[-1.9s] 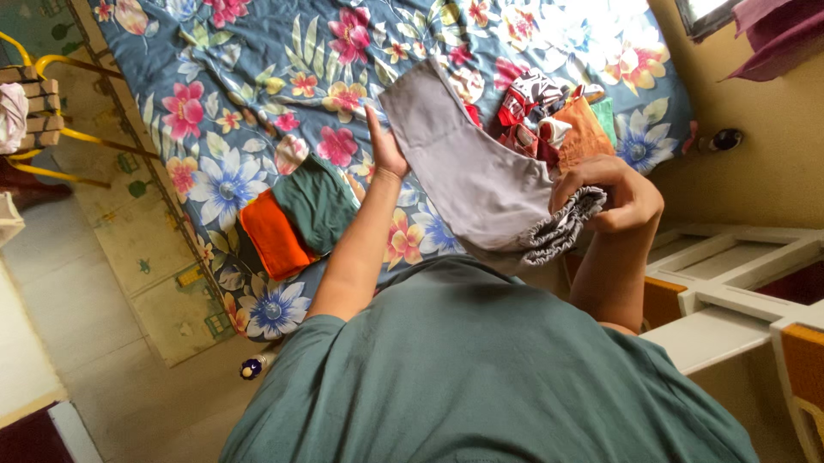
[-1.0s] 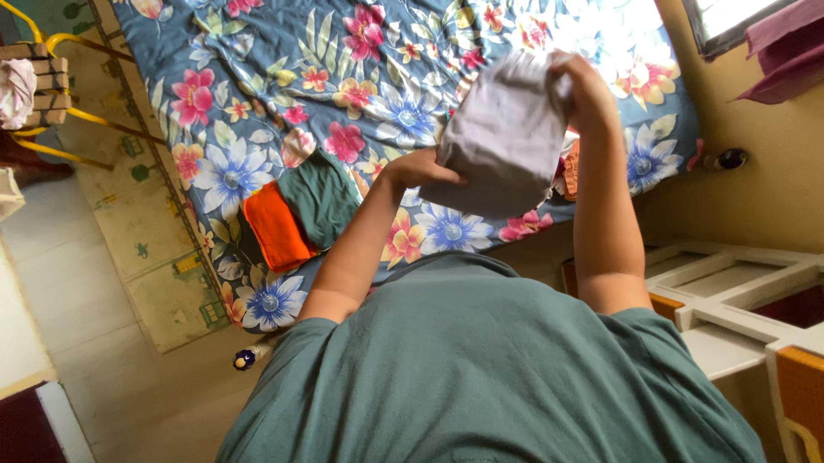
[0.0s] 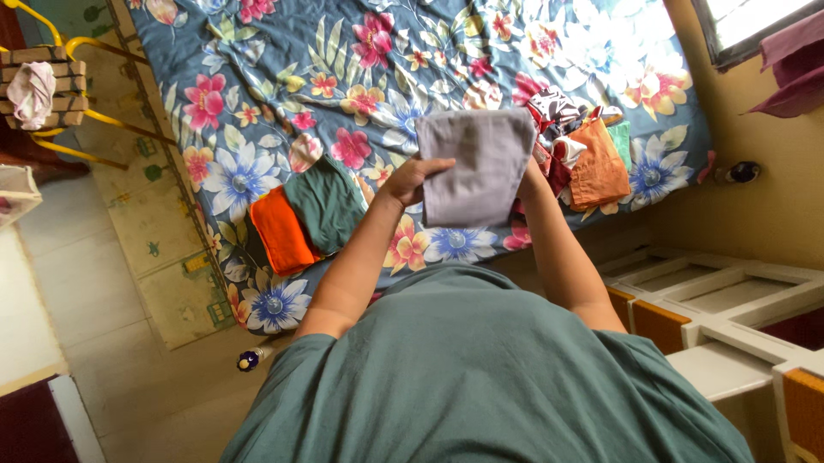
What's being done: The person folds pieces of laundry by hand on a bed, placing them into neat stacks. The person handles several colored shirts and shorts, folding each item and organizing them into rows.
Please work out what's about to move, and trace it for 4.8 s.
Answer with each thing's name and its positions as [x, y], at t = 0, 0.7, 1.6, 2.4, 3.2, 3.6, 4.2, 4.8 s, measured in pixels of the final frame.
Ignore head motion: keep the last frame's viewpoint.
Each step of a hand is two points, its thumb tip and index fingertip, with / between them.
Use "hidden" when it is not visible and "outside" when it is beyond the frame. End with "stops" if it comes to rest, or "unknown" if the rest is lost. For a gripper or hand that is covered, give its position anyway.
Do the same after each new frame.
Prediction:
light grey pants: [474, 167] [424, 204] [396, 174] stops
pink and navy plaid garment: hidden [508, 180] [508, 180] [501, 178] [506, 173] [503, 162] [445, 187] [420, 194]
left hand: [449, 162]/[457, 152] [417, 210]/[401, 190] [471, 182]/[449, 160] [464, 199]/[458, 191] [440, 215]/[437, 208] [423, 213]/[420, 209] [402, 145]/[443, 155] [385, 166]/[429, 169]
right hand: [494, 140]/[485, 134] [441, 202]/[437, 197] [525, 185]/[523, 179] [499, 192]/[510, 191] [497, 190]/[511, 176] [498, 173]/[505, 161] [474, 173]/[471, 149] [439, 197]/[438, 181]

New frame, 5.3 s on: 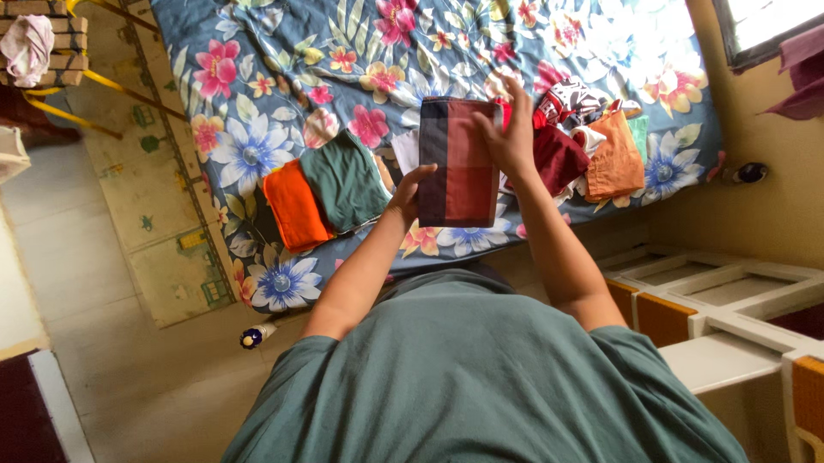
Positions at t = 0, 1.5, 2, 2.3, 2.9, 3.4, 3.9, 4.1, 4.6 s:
pink and navy plaid garment: [458, 162] [426, 152] [428, 143] stops
maroon garment: [558, 158] [558, 158] [558, 158] [545, 154] [506, 174] [490, 155] [466, 157] [452, 173] [435, 187]
left hand: [431, 162]/[449, 166] [463, 165]/[447, 152] [493, 174]/[490, 172] [488, 176]/[488, 175] [463, 168]/[460, 180] [470, 137]/[485, 136] [446, 128]/[445, 130] [435, 162]/[408, 119] [411, 162]/[412, 158]
right hand: [477, 117]/[508, 82] [512, 178]/[524, 168] [534, 184]/[547, 191] [549, 159]/[584, 146] [536, 160]/[528, 155] [540, 187]/[523, 169] [500, 164]/[488, 149] [491, 167]/[508, 138] [464, 187]/[470, 180]

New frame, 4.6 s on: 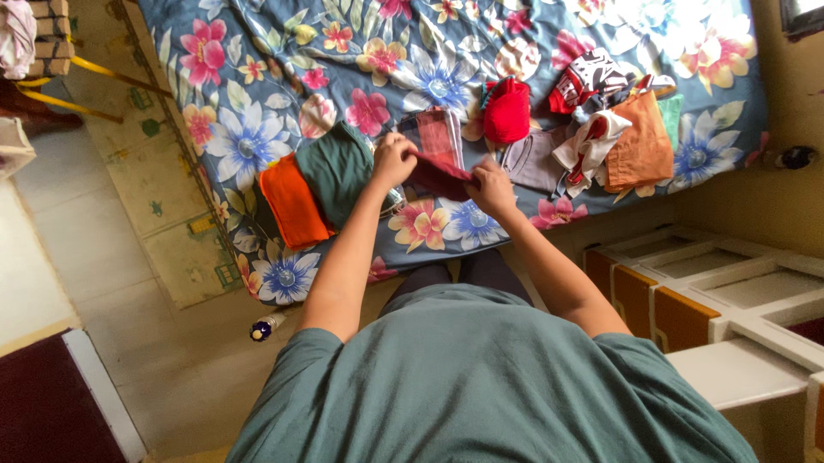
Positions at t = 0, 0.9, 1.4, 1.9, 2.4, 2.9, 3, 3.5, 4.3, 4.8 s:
maroon garment: [440, 176] [432, 152] [422, 148] stops
light orange shorts: [639, 143] [639, 143] [656, 135] [632, 134] [589, 123] [455, 183] [443, 186] [415, 162] [431, 148] [424, 150]
left hand: [411, 155]/[413, 150] [457, 177]/[456, 164] [521, 162]/[523, 150] [518, 161]/[519, 154] [519, 133]/[532, 141] [449, 186]/[438, 171] [434, 190]/[418, 175] [406, 175]/[387, 163] [416, 163]/[402, 146] [411, 171]/[393, 155]
right hand: [469, 182]/[475, 174] [495, 174]/[495, 167] [631, 159]/[650, 149] [640, 146]/[665, 133] [613, 123]/[611, 106] [476, 186]/[476, 161] [462, 190]/[463, 164] [440, 168]/[438, 145] [443, 155]/[449, 147] [446, 151]/[453, 145]

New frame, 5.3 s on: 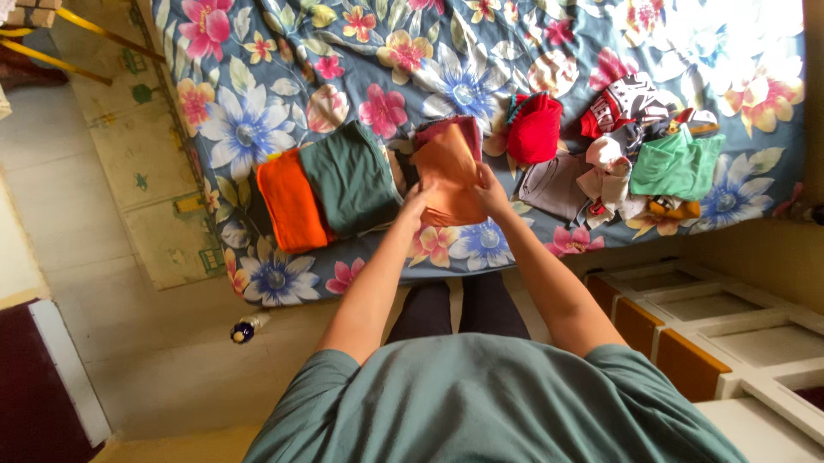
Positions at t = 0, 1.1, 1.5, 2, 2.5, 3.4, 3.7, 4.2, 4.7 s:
light orange shorts: [449, 177] [452, 217] [446, 153] [448, 155] [459, 142] stops
mint green garment: [676, 166] [676, 166] [676, 166] [676, 166] [682, 150] [583, 147] [490, 169] [443, 176] [430, 187]
left hand: [436, 176]/[429, 177] [436, 246]/[425, 219] [433, 192]/[411, 162] [453, 184]/[439, 152] [537, 184]/[536, 150] [546, 184]/[552, 198] [460, 171]/[477, 163] [413, 185]/[420, 163] [397, 169]/[414, 162]
right hand: [470, 181]/[471, 158] [482, 227]/[476, 211] [478, 175]/[483, 152] [513, 187]/[526, 165] [640, 177]/[644, 166] [614, 152]/[623, 158] [516, 185]/[517, 177] [477, 180]/[487, 145] [451, 188]/[452, 174]

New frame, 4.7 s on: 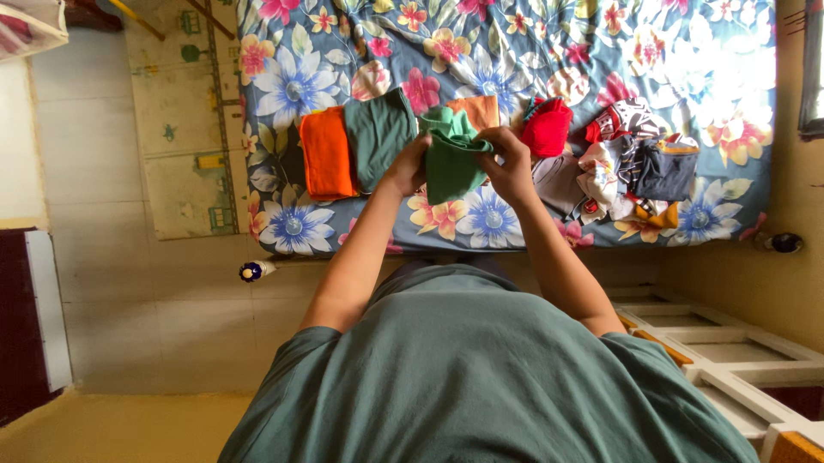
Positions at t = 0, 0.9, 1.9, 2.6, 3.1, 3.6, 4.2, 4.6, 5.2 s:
mint green garment: [453, 157] [397, 157] [382, 155] stops
navy garment: [666, 170] [666, 170] [666, 170] [666, 170] [683, 176] [693, 173] [597, 151] [564, 151] [433, 176]
left hand: [430, 132]/[444, 131] [383, 173]/[362, 141] [408, 169]/[391, 148] [562, 168]/[563, 138] [603, 175]/[606, 152] [598, 175]/[598, 163] [581, 119]/[604, 144] [559, 129]/[572, 141] [412, 168]/[401, 158]
right hand: [477, 150]/[481, 136] [412, 163]/[413, 148] [457, 180]/[460, 170] [632, 190]/[635, 182] [676, 193]/[684, 197] [714, 169]/[719, 180] [631, 173]/[633, 157] [611, 163]/[622, 153] [454, 180]/[451, 165]

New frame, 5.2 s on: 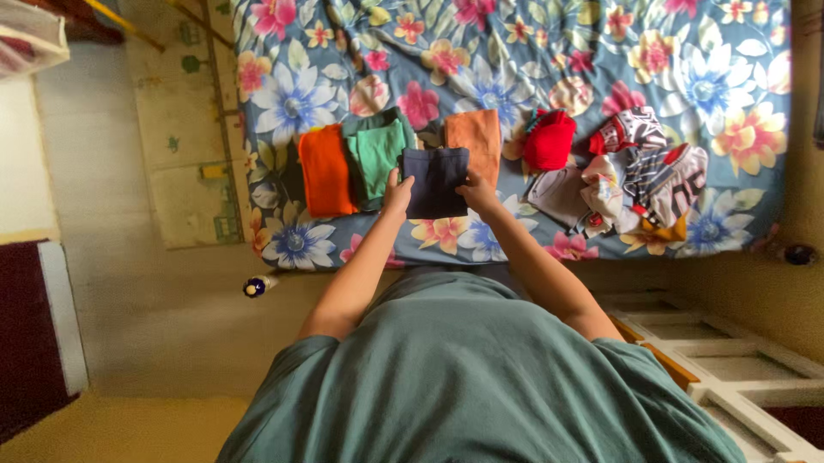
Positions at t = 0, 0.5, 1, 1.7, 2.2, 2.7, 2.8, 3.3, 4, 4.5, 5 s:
navy garment: [435, 183] [395, 159] stops
dark striped garment: [648, 170] [648, 170] [648, 170] [648, 170] [669, 156] [680, 147] [690, 142] [667, 162] [586, 117] [555, 112] [518, 171]
left hand: [413, 176]/[403, 165] [364, 164]/[340, 152] [474, 146]/[464, 127] [617, 168]/[616, 151] [613, 170]/[610, 161] [639, 167]/[638, 163] [645, 163]/[641, 157] [607, 135]/[619, 142] [588, 127]/[595, 107] [559, 155]/[562, 124] [475, 129]/[509, 131]
right hand: [455, 188]/[452, 173] [424, 174]/[434, 150] [535, 184]/[544, 170] [677, 215]/[685, 211] [643, 188]/[649, 178] [708, 157]/[711, 154] [731, 153]/[733, 147] [714, 149]/[705, 134] [617, 129]/[617, 121] [571, 113]/[562, 124] [557, 215]/[545, 202]

